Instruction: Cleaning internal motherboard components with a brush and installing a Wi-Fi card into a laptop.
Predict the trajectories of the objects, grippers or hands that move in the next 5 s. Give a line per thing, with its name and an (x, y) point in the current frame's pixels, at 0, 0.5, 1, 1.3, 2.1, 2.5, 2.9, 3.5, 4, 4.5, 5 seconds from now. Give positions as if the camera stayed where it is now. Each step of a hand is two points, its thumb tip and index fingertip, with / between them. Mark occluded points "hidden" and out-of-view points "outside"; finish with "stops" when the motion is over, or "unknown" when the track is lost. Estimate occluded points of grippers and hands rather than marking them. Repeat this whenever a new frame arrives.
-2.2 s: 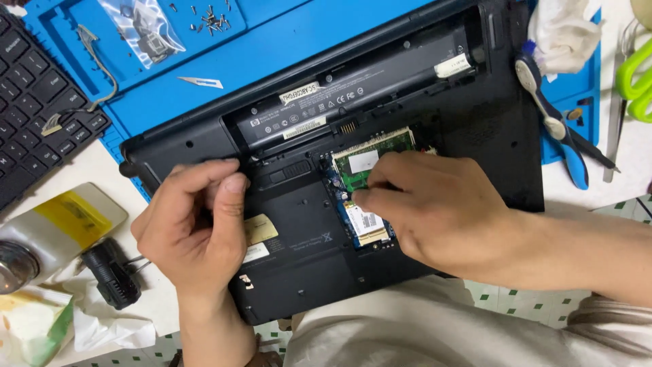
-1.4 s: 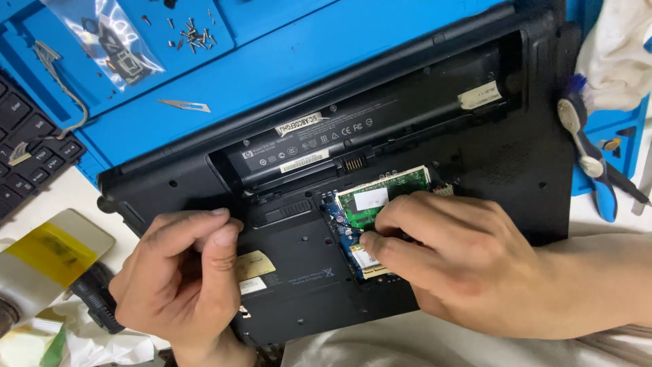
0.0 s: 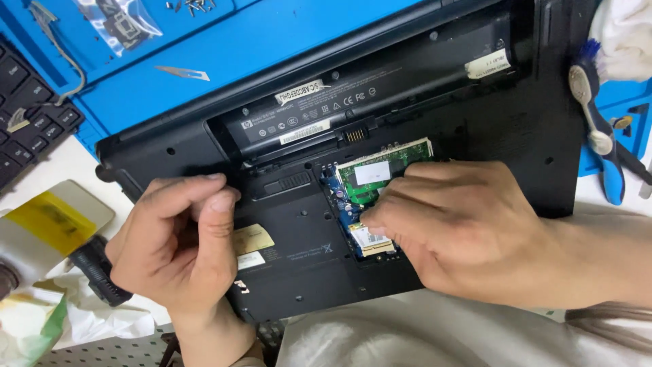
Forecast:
black HP laptop: (344, 161) (344, 161) (344, 161) (344, 161) (344, 161) (344, 161) (344, 161) (344, 161) (344, 161) (344, 161) (360, 175)
Wi-Fi card with white label: (371, 236) (370, 241) (372, 249) (373, 253) (377, 237) (380, 230) (384, 235) (378, 234) (375, 236) (375, 238) (212, 279)
left hand: (221, 187)/(215, 183) (252, 201)/(255, 195) (335, 231)/(353, 221) (338, 234)/(357, 221) (366, 225)/(354, 233) (379, 226)/(356, 221) (390, 235)/(364, 239) (358, 217)/(361, 233) (338, 220)/(359, 231) (337, 219)/(359, 232) (176, 292)/(182, 280)
right hand: (400, 196)/(386, 231) (395, 204)/(379, 231) (382, 214)/(375, 231) (376, 231)/(369, 230) (434, 275)/(432, 260) (435, 271)/(434, 257) (436, 271)/(435, 259) (433, 275)/(430, 260) (434, 273)/(431, 259) (433, 271)/(431, 258) (535, 201)/(585, 163)

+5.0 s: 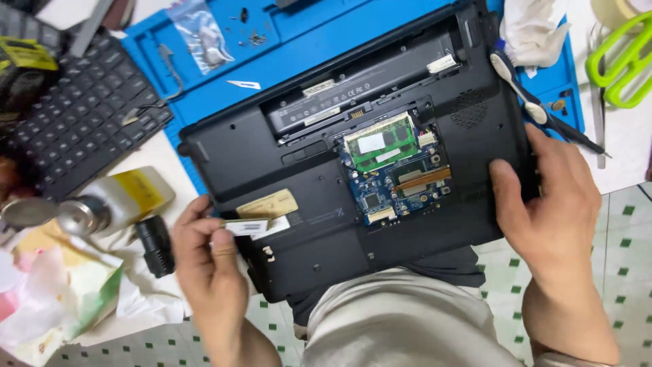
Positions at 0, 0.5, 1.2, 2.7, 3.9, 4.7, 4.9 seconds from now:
black HP laptop: (362, 153) (359, 159) (348, 149) (352, 274) (359, 170) (361, 156) (356, 152)
Wi-Fi card with white label: (246, 227) (246, 217) (213, 231) hidden (209, 288) (241, 210) (242, 201)
left hand: (219, 229)/(223, 228) (224, 223)/(231, 227) (189, 238)/(191, 228) (214, 336)/(196, 361) (184, 292)/(192, 294) (221, 217)/(227, 220) (221, 209)/(229, 212)
right hand: (501, 164)/(530, 128) (494, 137)/(510, 135) (501, 149)/(521, 127) (528, 209)/(590, 157) (516, 188)/(555, 156) (489, 157)/(516, 129) (482, 152)/(509, 131)

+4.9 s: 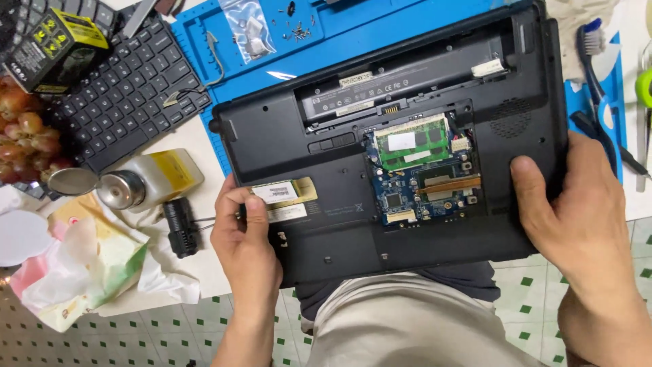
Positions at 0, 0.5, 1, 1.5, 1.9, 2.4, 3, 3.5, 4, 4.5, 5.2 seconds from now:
black HP laptop: (392, 153) (385, 142) (386, 140) (388, 150) (388, 152) (389, 142) (385, 142) stops
Wi-Fi card with white label: (274, 192) (279, 203) (386, 171) (401, 184) (402, 185) (401, 184) (400, 185) (399, 189) (399, 187) (396, 190) (396, 194)
left hand: (253, 197)/(260, 202) (256, 203)/(258, 209) (367, 146)/(374, 161) (362, 172)/(398, 164) (361, 176)/(397, 163) (370, 173)/(396, 161) (371, 168)/(396, 157) (356, 194)/(388, 169) (388, 196)/(400, 176) (380, 205)/(395, 190) (364, 199)/(387, 173)
right hand: (523, 164)/(553, 145) (512, 154)/(569, 167) (532, 148)/(565, 126) (537, 158)/(564, 131) (536, 160)/(564, 132) (531, 153)/(560, 130) (528, 148)/(558, 124) (436, 203)/(441, 162) (415, 196)/(406, 168) (431, 182)/(425, 167) (440, 202)/(431, 173)

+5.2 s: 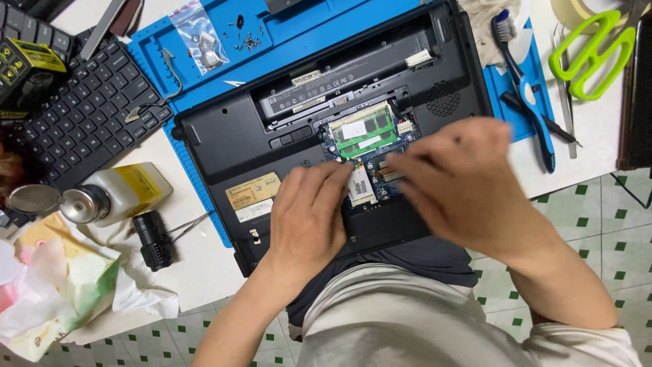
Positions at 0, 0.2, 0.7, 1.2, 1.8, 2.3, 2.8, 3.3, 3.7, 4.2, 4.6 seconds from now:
metal tweezers: (565, 102) (565, 102) (565, 102) (567, 101) (568, 99) (587, 117) (566, 172) (412, 147) (401, 155) (398, 161) (392, 162)
left hand: (329, 191)/(347, 163) (337, 186)/(349, 162) (335, 187)/(352, 162) (348, 186)/(355, 169) (349, 191)/(354, 165) (338, 200)/(346, 171) (319, 191)/(317, 170) (341, 194)/(346, 169) (336, 189)/(345, 167) (326, 186)/(345, 167) (332, 186)/(345, 166)
right hand: (399, 186)/(387, 159) (400, 191)/(362, 167) (388, 169)/(362, 155) (564, 102)/(553, 89) (561, 107)/(575, 109) (613, 137)/(612, 141) (601, 169)/(589, 170) (459, 147)/(435, 133) (440, 149)/(434, 148) (434, 163)/(429, 156) (432, 160)/(423, 160)

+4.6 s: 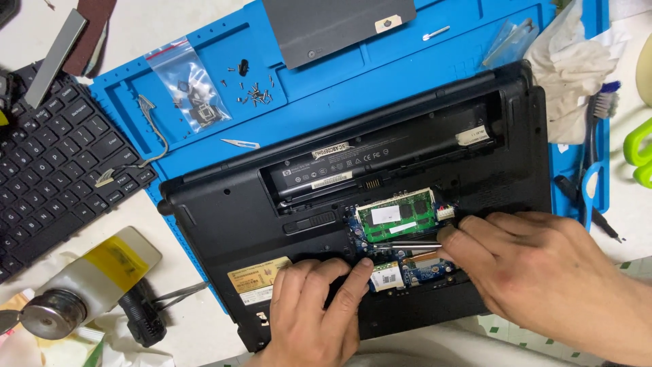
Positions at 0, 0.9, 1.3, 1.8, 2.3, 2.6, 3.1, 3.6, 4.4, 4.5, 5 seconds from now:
metal tweezers: (418, 246) (429, 232) (431, 233) (416, 241) (411, 244) (410, 251) (418, 243) (423, 241) (425, 251) (426, 251) (424, 245)
left hand: (351, 290)/(366, 261) (345, 293)/(363, 264) (341, 298)/(365, 269) (364, 285)/(365, 269) (365, 287)/(366, 269) (363, 282)/(365, 267) (357, 283)/(365, 265) (367, 276)/(364, 255) (366, 299)/(372, 261) (361, 294)/(371, 256) (373, 286)/(362, 257)
right hand: (464, 247)/(454, 248) (459, 234)/(465, 243) (465, 243)/(467, 239) (448, 253)/(450, 237) (439, 263)/(451, 252) (448, 266)/(451, 272) (448, 262)/(460, 248) (456, 249)/(463, 247) (447, 246)/(471, 263) (448, 248)/(465, 256) (448, 246)/(469, 260)

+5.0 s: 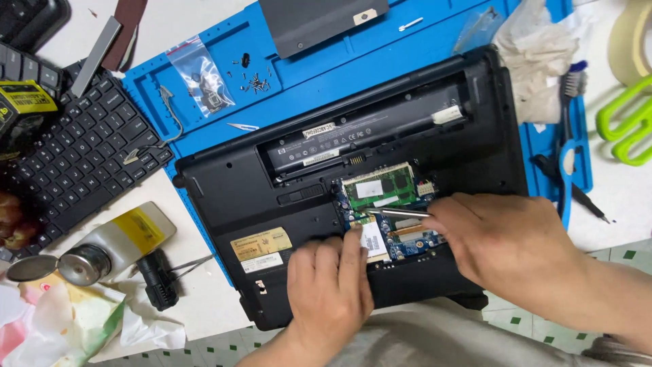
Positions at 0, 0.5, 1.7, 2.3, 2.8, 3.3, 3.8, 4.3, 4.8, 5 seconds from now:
metal tweezers: (407, 213) (403, 213) (406, 209) (407, 209) (407, 208) (527, 146) (563, 121) (582, 148) (598, 150) (589, 144)
left hand: (363, 253)/(354, 228) (365, 252)/(363, 233) (367, 261)/(377, 242) (378, 261)/(378, 249) (379, 260)/(375, 257) (417, 310)/(385, 254) (389, 280)/(390, 250) (390, 281)/(388, 249) (400, 285)/(387, 246) (401, 280)/(388, 241)
right hand: (434, 219)/(455, 233) (432, 222)/(445, 227) (431, 210)/(448, 225) (435, 207)/(447, 222) (430, 211)/(441, 219) (556, 170)/(553, 157) (576, 145)/(579, 137) (605, 170)/(602, 163) (630, 179)/(625, 170) (614, 172)/(611, 164)

